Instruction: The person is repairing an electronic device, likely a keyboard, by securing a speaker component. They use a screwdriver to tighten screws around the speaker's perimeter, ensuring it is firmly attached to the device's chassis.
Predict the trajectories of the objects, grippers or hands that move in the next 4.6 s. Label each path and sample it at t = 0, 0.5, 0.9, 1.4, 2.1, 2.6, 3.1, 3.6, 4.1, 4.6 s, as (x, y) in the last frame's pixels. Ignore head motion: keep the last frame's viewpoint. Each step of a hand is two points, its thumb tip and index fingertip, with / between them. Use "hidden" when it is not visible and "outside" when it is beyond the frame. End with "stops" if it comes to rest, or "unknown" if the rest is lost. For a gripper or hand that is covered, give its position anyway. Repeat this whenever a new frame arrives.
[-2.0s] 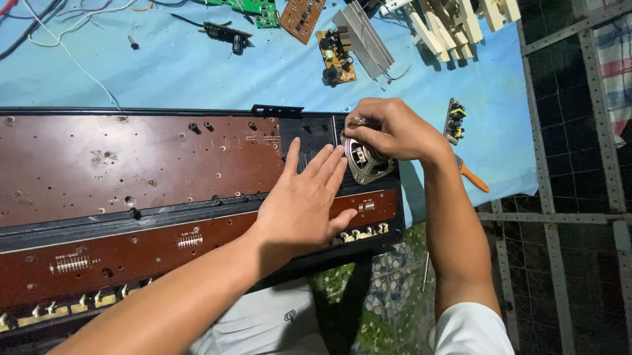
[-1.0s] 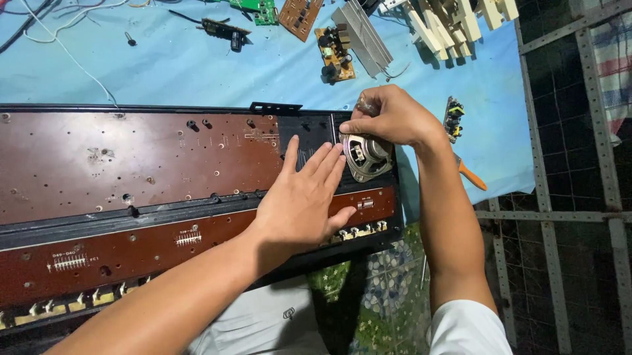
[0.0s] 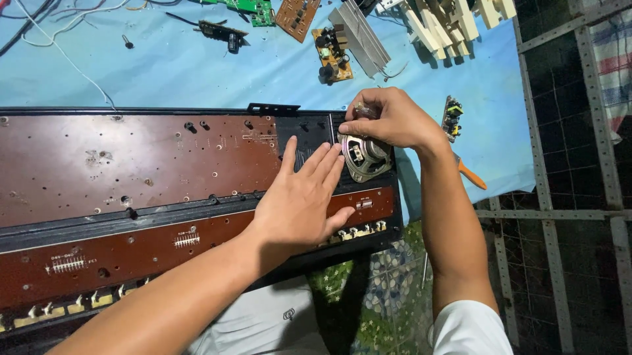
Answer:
clear-handled screwdriver: (361, 111) (362, 111) (367, 111) (398, 103) (390, 111) (390, 109) (389, 109) (388, 106) (386, 105) (382, 112)
right hand: (343, 132)/(348, 122) (346, 132)/(349, 123) (357, 127)/(358, 117) (405, 102)/(412, 79) (389, 107)/(395, 88) (389, 104)/(394, 87) (387, 105)/(392, 85) (384, 101)/(394, 77) (381, 107)/(386, 76) (374, 113)/(379, 103)

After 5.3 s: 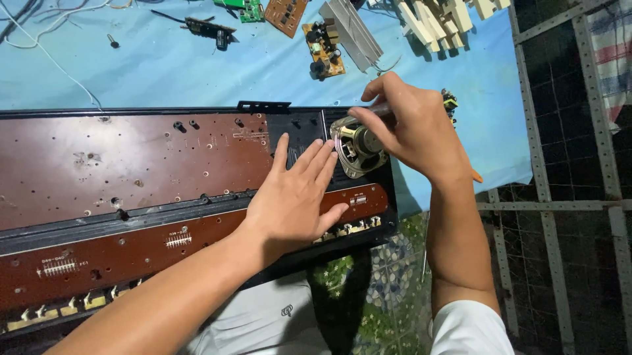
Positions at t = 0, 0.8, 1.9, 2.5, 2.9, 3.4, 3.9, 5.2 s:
clear-handled screwdriver: (373, 111) (367, 105) (485, 113) (397, 74) (387, 72) (411, 137) (400, 154) (400, 157)
right hand: (354, 113)/(370, 98) (349, 105)/(362, 99) (510, 99)/(494, 110) (390, 82)/(396, 76) (376, 77)/(381, 72) (403, 141)/(402, 136) (396, 159)/(393, 154) (390, 160)/(394, 152)

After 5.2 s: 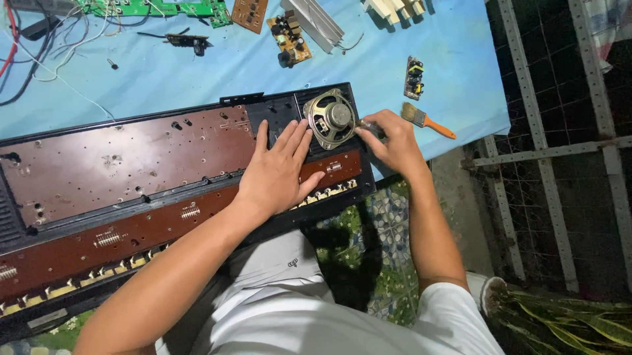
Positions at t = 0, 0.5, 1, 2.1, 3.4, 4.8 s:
clear-handled screwdriver: (370, 126) (405, 114) (388, 112) stops
right hand: (362, 130)/(364, 122) (401, 109)/(406, 92) (385, 106)/(401, 83) (382, 105)/(395, 83) (384, 105)/(397, 95) (381, 109)/(391, 89)

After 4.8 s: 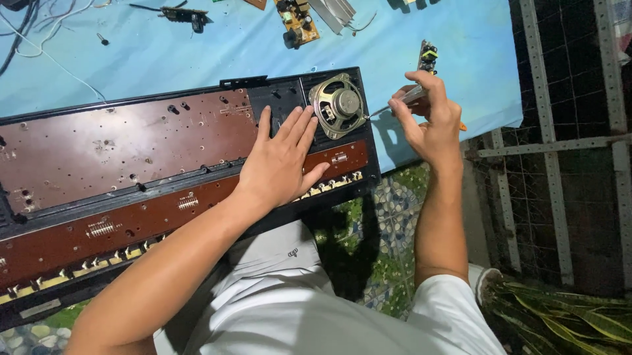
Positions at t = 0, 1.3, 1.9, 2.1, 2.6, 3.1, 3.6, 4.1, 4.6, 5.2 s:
right hand: (395, 96)/(409, 74) (389, 93)/(406, 94) (391, 102)/(405, 98) (392, 102)/(408, 100) (391, 105)/(401, 98) (393, 102)/(405, 98) (392, 102)/(400, 98) (391, 102)/(400, 97) (394, 97)/(396, 82) (389, 98)/(399, 92)

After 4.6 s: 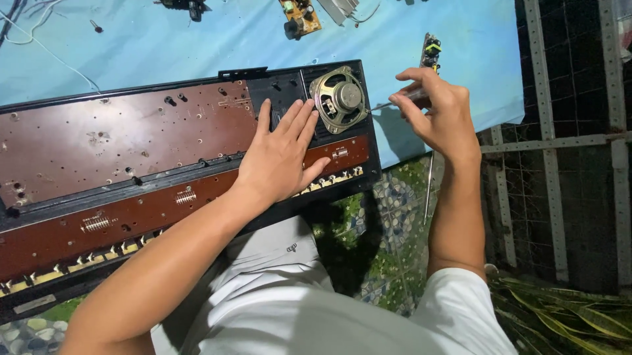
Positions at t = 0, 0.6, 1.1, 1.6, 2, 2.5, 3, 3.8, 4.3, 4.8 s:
clear-handled screwdriver: (401, 99) (400, 99) (402, 100) (400, 100) (400, 97) (400, 97) (402, 98) (401, 96) (383, 24) (373, 21)
right hand: (397, 91)/(400, 75) (392, 92)/(403, 86) (394, 94)/(401, 86) (406, 86)/(402, 92) (407, 83)/(405, 92) (407, 83)/(404, 92) (408, 90)/(408, 93) (399, 81)/(404, 89) (368, 31)/(369, 17) (359, 24)/(363, 25)

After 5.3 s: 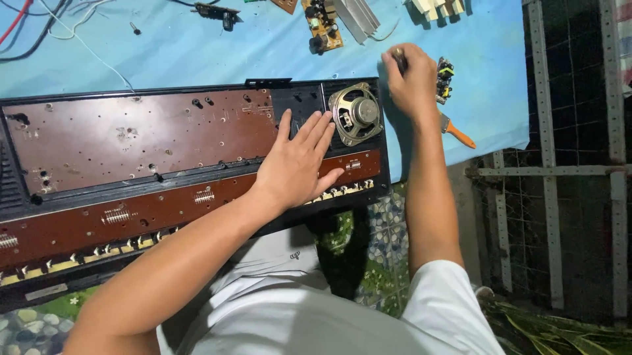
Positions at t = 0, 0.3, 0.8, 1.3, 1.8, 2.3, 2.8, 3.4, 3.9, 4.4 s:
clear-handled screwdriver: (399, 59) (386, 129) (366, 137) (363, 137) (364, 138) (372, 134) stops
left hand: (339, 170)/(327, 122) (340, 170)/(328, 124) (340, 170)/(333, 128) (341, 173)/(337, 133) (340, 173)/(336, 133) (339, 172)/(340, 139) (341, 171)/(341, 138) (340, 172)/(340, 141) (341, 171)/(336, 137) (341, 171)/(337, 137)
right hand: (388, 57)/(390, 57) (370, 135)/(370, 128) (358, 143)/(354, 136) (356, 143)/(353, 136) (357, 145)/(357, 142) stops

